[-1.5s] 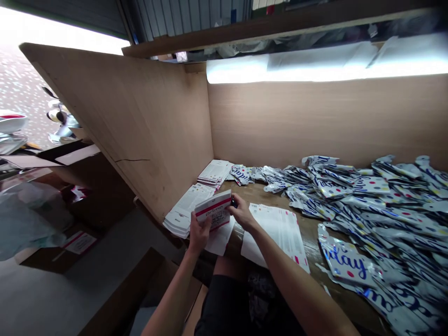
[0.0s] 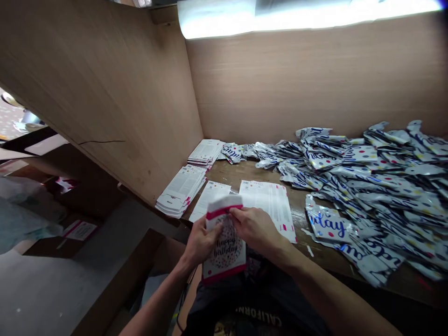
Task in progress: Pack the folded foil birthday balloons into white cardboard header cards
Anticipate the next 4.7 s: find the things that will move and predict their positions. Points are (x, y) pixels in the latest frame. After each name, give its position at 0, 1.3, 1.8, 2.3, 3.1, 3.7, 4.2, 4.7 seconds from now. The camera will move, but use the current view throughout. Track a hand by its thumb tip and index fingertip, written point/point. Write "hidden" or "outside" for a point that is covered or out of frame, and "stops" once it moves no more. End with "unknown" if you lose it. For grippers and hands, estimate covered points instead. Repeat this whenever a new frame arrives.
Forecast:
small black thread snips: hidden (265, 217) hidden hidden (264, 229) (282, 235) (273, 226) (304, 247)
bundle of white and pink header cards: (225, 239) (203, 255) (248, 283) (227, 270) (205, 267) (244, 241) (242, 188) (208, 146)
left hand: (226, 223)/(225, 222) (237, 238)/(235, 230) (257, 261)/(263, 259) (254, 253)/(256, 244) (245, 255)/(239, 250) (230, 206)/(235, 200) (237, 178)/(234, 177) (218, 147)/(215, 144)
right hand: (231, 217)/(229, 221) (256, 218)/(257, 225) (297, 243)/(289, 254) (340, 247)/(330, 258) (264, 237)/(269, 247) (271, 243)/(257, 235) (270, 228)/(260, 234) (290, 241)/(283, 248)

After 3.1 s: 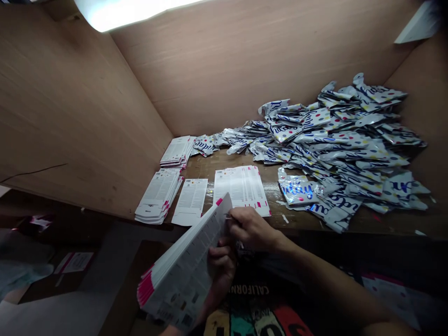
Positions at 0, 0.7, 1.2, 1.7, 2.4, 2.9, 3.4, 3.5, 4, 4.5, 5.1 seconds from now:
small black thread snips: (230, 217) (246, 218) (241, 211) (273, 221) (265, 188) (257, 192) (243, 195) (251, 194) (229, 182) (217, 177) (234, 177)
bundle of white and pink header cards: (188, 266) (222, 231) (214, 181) (178, 147) stops
bundle of white and pink header cards: (240, 189) (240, 189) (240, 189) (240, 189) (238, 190) (232, 192) (225, 193) (215, 188) (200, 189) (192, 201) (204, 205)
left hand: (219, 245)/(215, 241) (190, 206)/(200, 197) (195, 175)/(197, 174) (184, 146)/(181, 144) (223, 188)/(221, 189) (222, 190)/(221, 189) (218, 191)/(217, 190) (209, 188)/(207, 186) (171, 190)/(166, 176) (177, 195)/(184, 189) (192, 202)/(194, 196)
right hand: (229, 225)/(236, 232) (233, 230)/(226, 224) (236, 214)/(232, 221) (259, 220)/(259, 227) (261, 191)/(259, 192) (253, 197)/(249, 195) (243, 200)/(239, 197) (245, 193)/(242, 194) (214, 185)/(211, 180) (205, 183)/(211, 181) (221, 180)/(229, 180)

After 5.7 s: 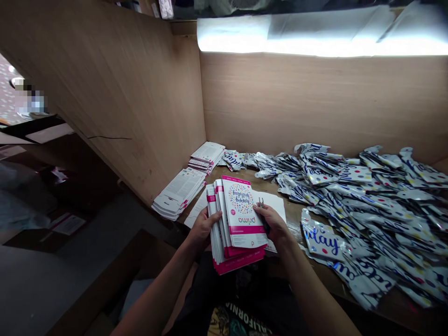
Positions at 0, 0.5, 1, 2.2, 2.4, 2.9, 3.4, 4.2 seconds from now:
small black thread snips: (260, 203) (262, 204) (268, 203) hidden hidden (253, 214) hidden hidden
bundle of white and pink header cards: (237, 224) (237, 226) (239, 225) (217, 200) (218, 200) (222, 233) (244, 254) (259, 303)
right hand: (250, 208)/(251, 207) (252, 209)/(257, 209) (256, 206)/(261, 208) (231, 204)/(227, 197) (230, 200)/(228, 198) (248, 214)/(245, 203) (250, 234)/(243, 228) (270, 255)/(264, 255)

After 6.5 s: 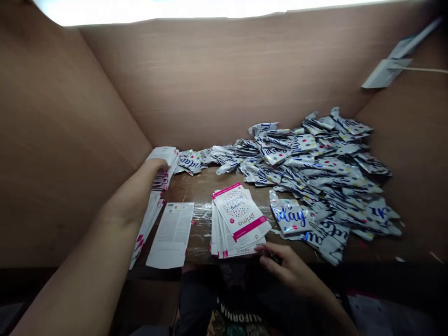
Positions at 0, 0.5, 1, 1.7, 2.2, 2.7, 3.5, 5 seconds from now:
small black thread snips: (270, 255) (277, 216) (272, 217) (266, 220) (283, 217) (237, 255) (194, 234) (218, 247)
bundle of white and pink header cards: (239, 217) (245, 215) (274, 281) (244, 222) (264, 228) (226, 318) (161, 248) (169, 286)
left hand: (178, 155)/(175, 148) (236, 248)/(239, 241) (249, 277)/(263, 261) (239, 226)/(225, 211) (249, 238)/(240, 219) (210, 244)/(219, 239) (158, 247)/(157, 235) (161, 253)/(166, 242)
right hand: (261, 255)/(254, 248) (266, 216)/(268, 219) unknown

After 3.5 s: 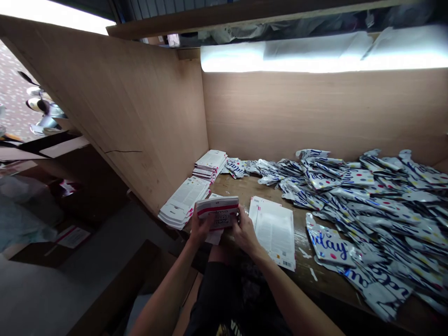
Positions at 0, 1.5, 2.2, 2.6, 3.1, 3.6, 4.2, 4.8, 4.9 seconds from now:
small black thread snips: (238, 216) (263, 225) (268, 249) (272, 263) (278, 267) (285, 257) (283, 260) (280, 250) (282, 251)
bundle of white and pink header cards: (217, 213) (225, 235) (260, 299) (268, 313) (272, 321) (221, 291) (220, 290) (217, 278) (225, 282)
left hand: (212, 214)/(210, 207) (221, 213)/(220, 211) (262, 265)/(260, 261) (266, 274)/(265, 261) (276, 283)/(274, 270) (253, 270)/(257, 257) (252, 273)/(254, 257) (251, 267)/(252, 258) (254, 261)/(257, 255)
right hand: (234, 215)/(231, 203) (264, 215)/(257, 205) (269, 267)/(264, 271) (278, 270)/(270, 269) (284, 272)/(282, 277) (276, 253)/(278, 264) (274, 262)/(281, 273) (275, 254)/(276, 259) (274, 249)/(276, 260)

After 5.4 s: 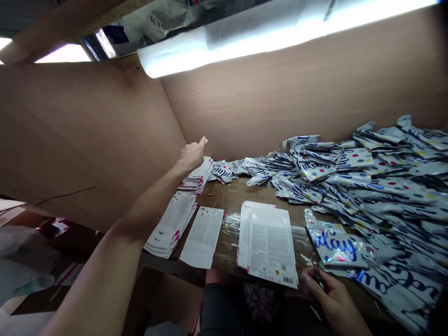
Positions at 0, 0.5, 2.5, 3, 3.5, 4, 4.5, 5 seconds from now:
small black thread snips: (318, 277) (318, 267) (322, 267) (320, 279) (319, 290) (290, 259) (266, 234) (246, 212)
bundle of white and pink header cards: (270, 243) (270, 243) (284, 278) (239, 318) (284, 295) (250, 249) (254, 301) (192, 222)
left hand: (198, 155)/(201, 141) (225, 181)/(226, 180) unknown
right hand: (298, 271)/(301, 283) (303, 260)/(303, 262) (310, 276)/(302, 269) (279, 321)/(265, 315) (306, 291)/(295, 267) (289, 271)/(279, 276) (239, 275)/(233, 269) (236, 218)/(231, 202)

